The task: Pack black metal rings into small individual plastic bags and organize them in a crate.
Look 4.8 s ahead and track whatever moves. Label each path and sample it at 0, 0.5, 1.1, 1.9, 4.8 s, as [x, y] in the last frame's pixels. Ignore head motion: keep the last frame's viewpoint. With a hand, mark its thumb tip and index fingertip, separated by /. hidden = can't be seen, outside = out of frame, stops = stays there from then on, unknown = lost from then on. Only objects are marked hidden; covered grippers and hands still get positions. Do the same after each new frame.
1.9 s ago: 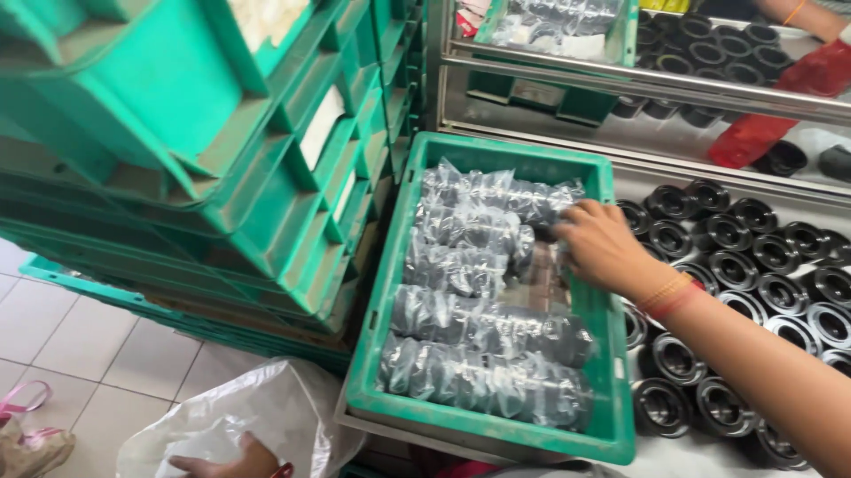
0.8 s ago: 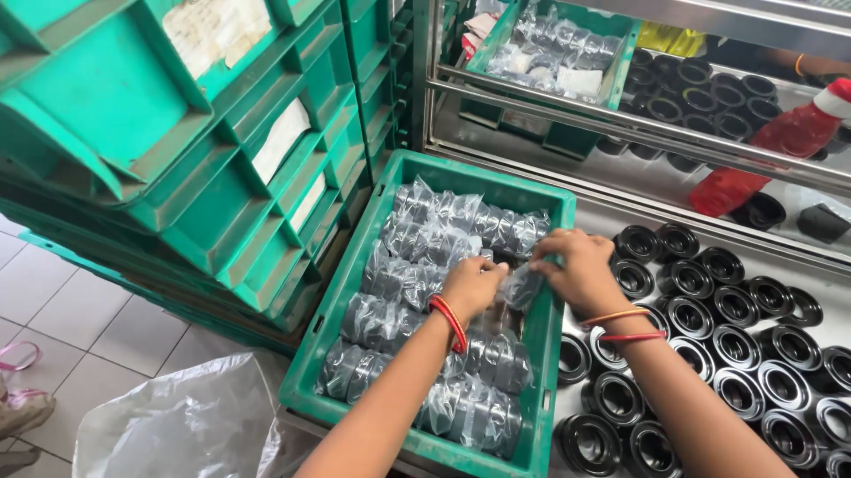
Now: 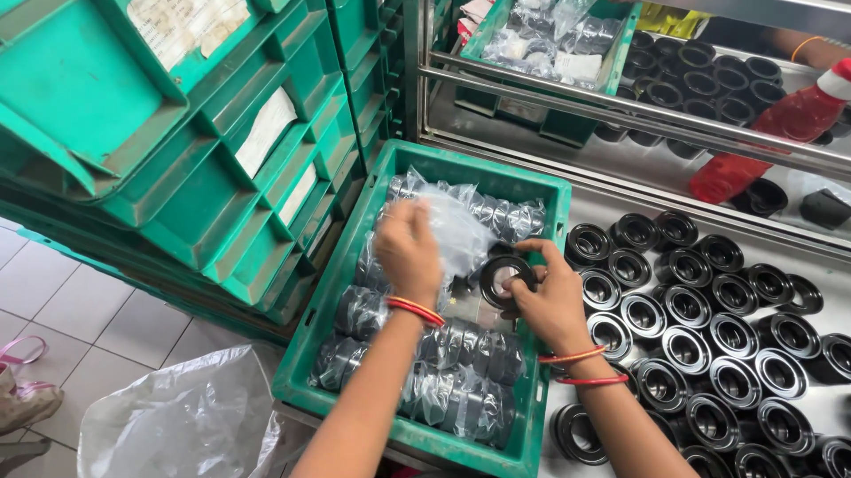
bunch of small clear plastic bags: [455, 232] [441, 255] [486, 274] [467, 255] [466, 243]
black metal ring: [505, 280] [542, 266] [540, 264] [500, 268] hidden
black metal ring: hidden hidden [493, 267] [475, 260] hidden
left hand: [434, 210]/[431, 222] [488, 285]/[491, 275] [495, 247]/[481, 254] [455, 245]/[442, 253] [459, 255]/[457, 226]
right hand: [510, 282]/[517, 248] [535, 259]/[557, 229] [537, 264]/[548, 231] [480, 282]/[497, 242] unknown

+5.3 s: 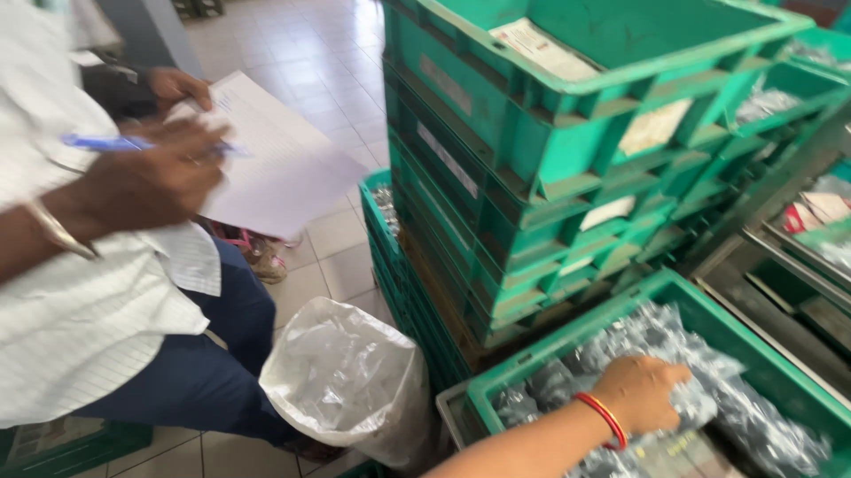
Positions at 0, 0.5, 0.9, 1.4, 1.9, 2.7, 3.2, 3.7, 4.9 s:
bunch of small clear plastic bags: [689, 402] [667, 385] [680, 383] [718, 425] [661, 356] [636, 367] [652, 410] [642, 415] [668, 349]
black metal ring: hidden hidden [694, 418] [690, 455] [659, 443] outside [734, 443] [721, 439] [691, 464]
black metal ring: hidden hidden hidden hidden hidden hidden [685, 420] [675, 421] [674, 474]
left hand: [670, 408]/[682, 381] [655, 363]/[664, 345] [667, 378]/[678, 360] [705, 437]/[716, 407] [648, 346]/[659, 329] [694, 418]/[690, 413] [684, 402]/[679, 403] [657, 382]/[651, 383] [671, 343]/[661, 326]

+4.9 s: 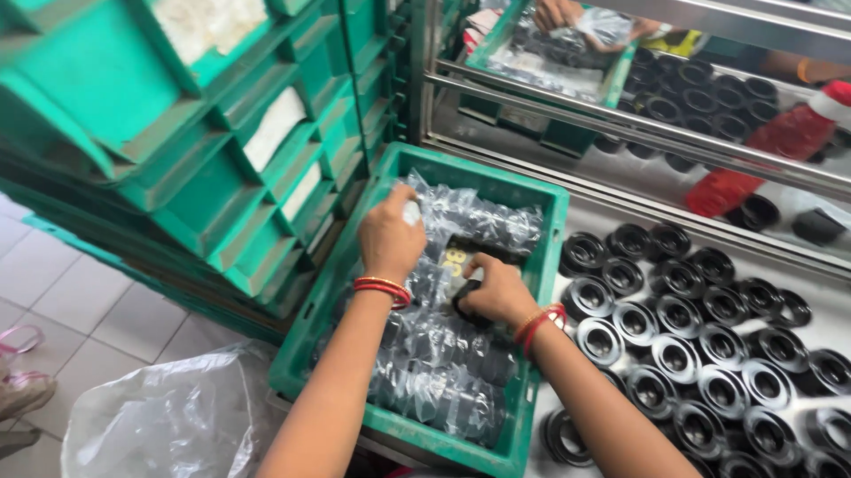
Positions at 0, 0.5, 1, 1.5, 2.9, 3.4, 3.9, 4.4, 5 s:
bunch of small clear plastic bags: [414, 219] [442, 249] [458, 252] [458, 277] [388, 220] [361, 293] [362, 301] [423, 294] [367, 245]
black metal ring: [469, 301] [649, 326] outside [812, 367] [832, 428] hidden hidden hidden hidden
black metal ring: [473, 309] [629, 338] outside hidden hidden hidden hidden hidden hidden
black metal ring: hidden hidden [506, 244] [507, 275] [467, 292] [805, 389] outside outside hidden
left hand: [414, 212]/[398, 203] [445, 246]/[451, 229] [475, 251]/[469, 242] [488, 264]/[482, 261] [398, 215]/[402, 189] [444, 304]/[437, 279] [440, 294]/[431, 279] [457, 286]/[454, 271] [382, 254]/[381, 236]
right hand: [466, 301]/[472, 271] [660, 324]/[664, 287] [849, 433]/outside [786, 376]/[811, 373] [466, 299]/[465, 275] [778, 379]/[807, 354] outside [645, 317]/[652, 301] [462, 308]/[462, 286]

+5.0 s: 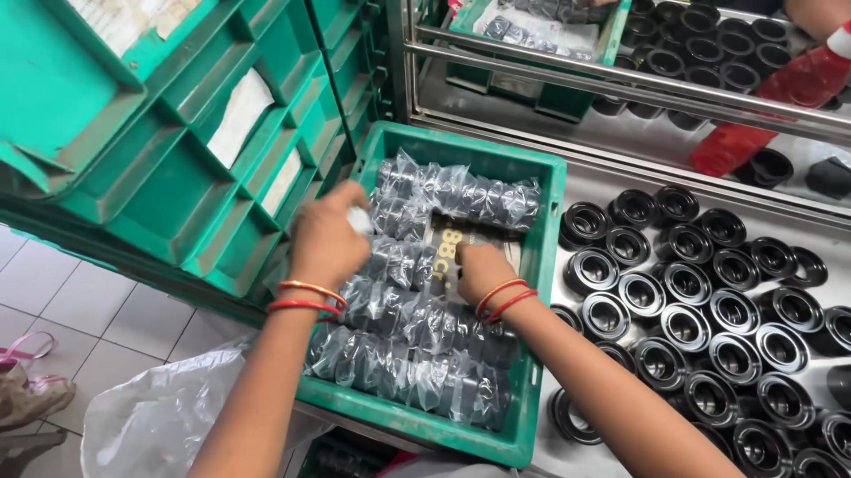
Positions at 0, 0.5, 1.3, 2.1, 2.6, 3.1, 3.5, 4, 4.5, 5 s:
bunch of small clear plastic bags: [356, 226] [372, 251] [428, 278] [433, 276] [431, 272] [441, 272] [430, 282] [432, 262] [407, 245] [368, 253]
black metal ring: [465, 270] [479, 244] [480, 255] [472, 264] [468, 264] [489, 230] [489, 238] [489, 251] [622, 298] outside
black metal ring: hidden hidden [443, 221] [452, 233] [451, 235] [467, 236] [465, 238] [466, 248] [642, 298] outside
left hand: [373, 233]/[370, 215] [451, 250]/[449, 239] [451, 220]/[456, 241] [448, 236]/[439, 233] [438, 229]/[430, 228] [447, 226]/[442, 229] [454, 243]/[442, 243] [429, 220]/[422, 221] [399, 207]/[390, 213] [350, 208]/[357, 207]
right hand: [461, 281]/[460, 259] [479, 249]/[478, 223] [476, 236]/[482, 216] [461, 236]/[469, 222] [455, 241]/[467, 222] [461, 244]/[483, 213] [455, 262]/[479, 213] [462, 258]/[480, 226] [652, 307]/[642, 251] outside

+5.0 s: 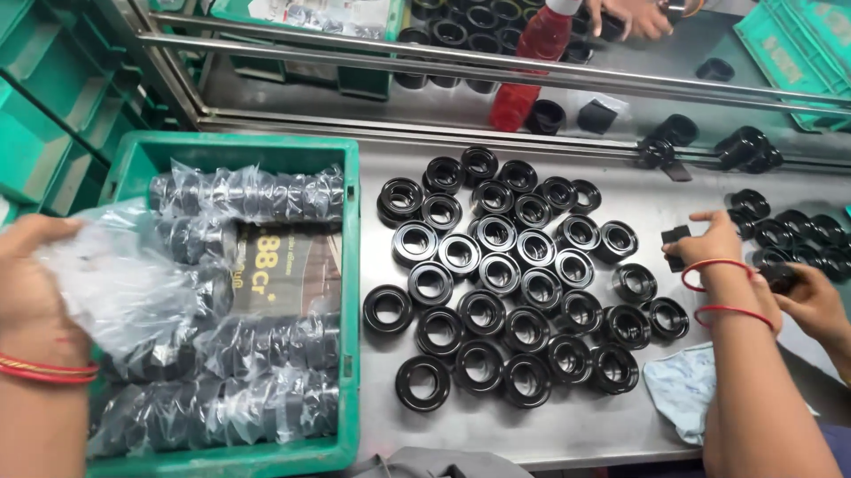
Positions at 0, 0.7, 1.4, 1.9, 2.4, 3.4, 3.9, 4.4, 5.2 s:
bunch of small clear plastic bags: [122, 285] [42, 373] [61, 347] [184, 348] [204, 340] [135, 319] [76, 347] [18, 393] [91, 341]
black metal ring: hidden hidden [186, 263] [238, 260] [260, 263] [527, 210] [634, 258] hidden hidden
left hand: [72, 238]/[86, 234] [41, 304]/outside [61, 298]/[29, 285] [213, 290]/[206, 264] [241, 288]/[230, 285] [165, 274]/[146, 258] [81, 307]/[32, 293] outside [109, 284]/[108, 261]
right hand: [663, 248]/[690, 219] [494, 199]/[496, 181] [196, 281]/[199, 275] [255, 236]/[257, 238] [281, 257]/[261, 234] [504, 240]/[500, 209] [610, 280]/[633, 254] [312, 239]/[309, 211] [250, 251]/[257, 245]

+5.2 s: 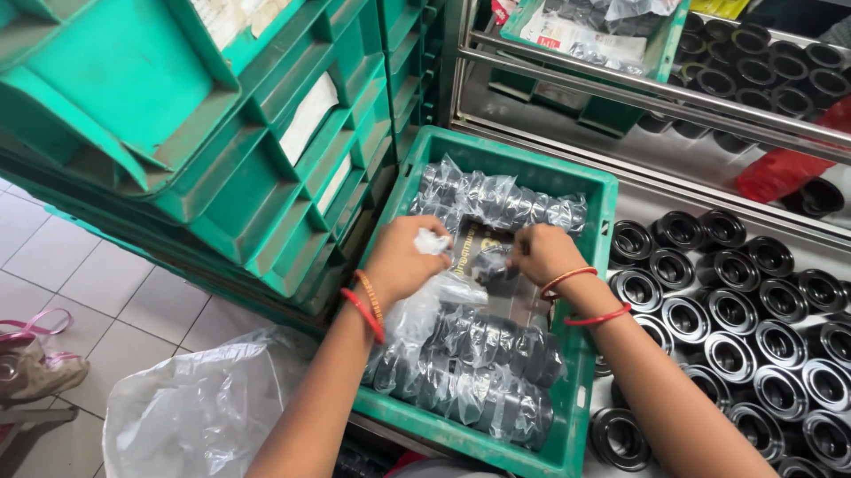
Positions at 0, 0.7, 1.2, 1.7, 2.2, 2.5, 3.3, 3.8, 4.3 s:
bunch of small clear plastic bags: [419, 299] [449, 292] [478, 285] [446, 266] [440, 270] [442, 268] [440, 275] [450, 270] [244, 446]
black metal ring: [496, 266] [497, 265] [508, 273] [610, 306] outside outside outside hidden hidden
left hand: [442, 260]/[447, 243] [483, 261]/[470, 243] [493, 262]/[496, 253] [458, 220]/[452, 225] [458, 227]/[450, 230] [459, 221]/[452, 225] [461, 228]/[454, 232] [461, 228]/[449, 232] [214, 368]/[247, 364]
right hand: [510, 262]/[517, 259] [524, 242]/[528, 247] [514, 311]/[506, 258] [619, 306]/[610, 279] outside outside outside outside unknown

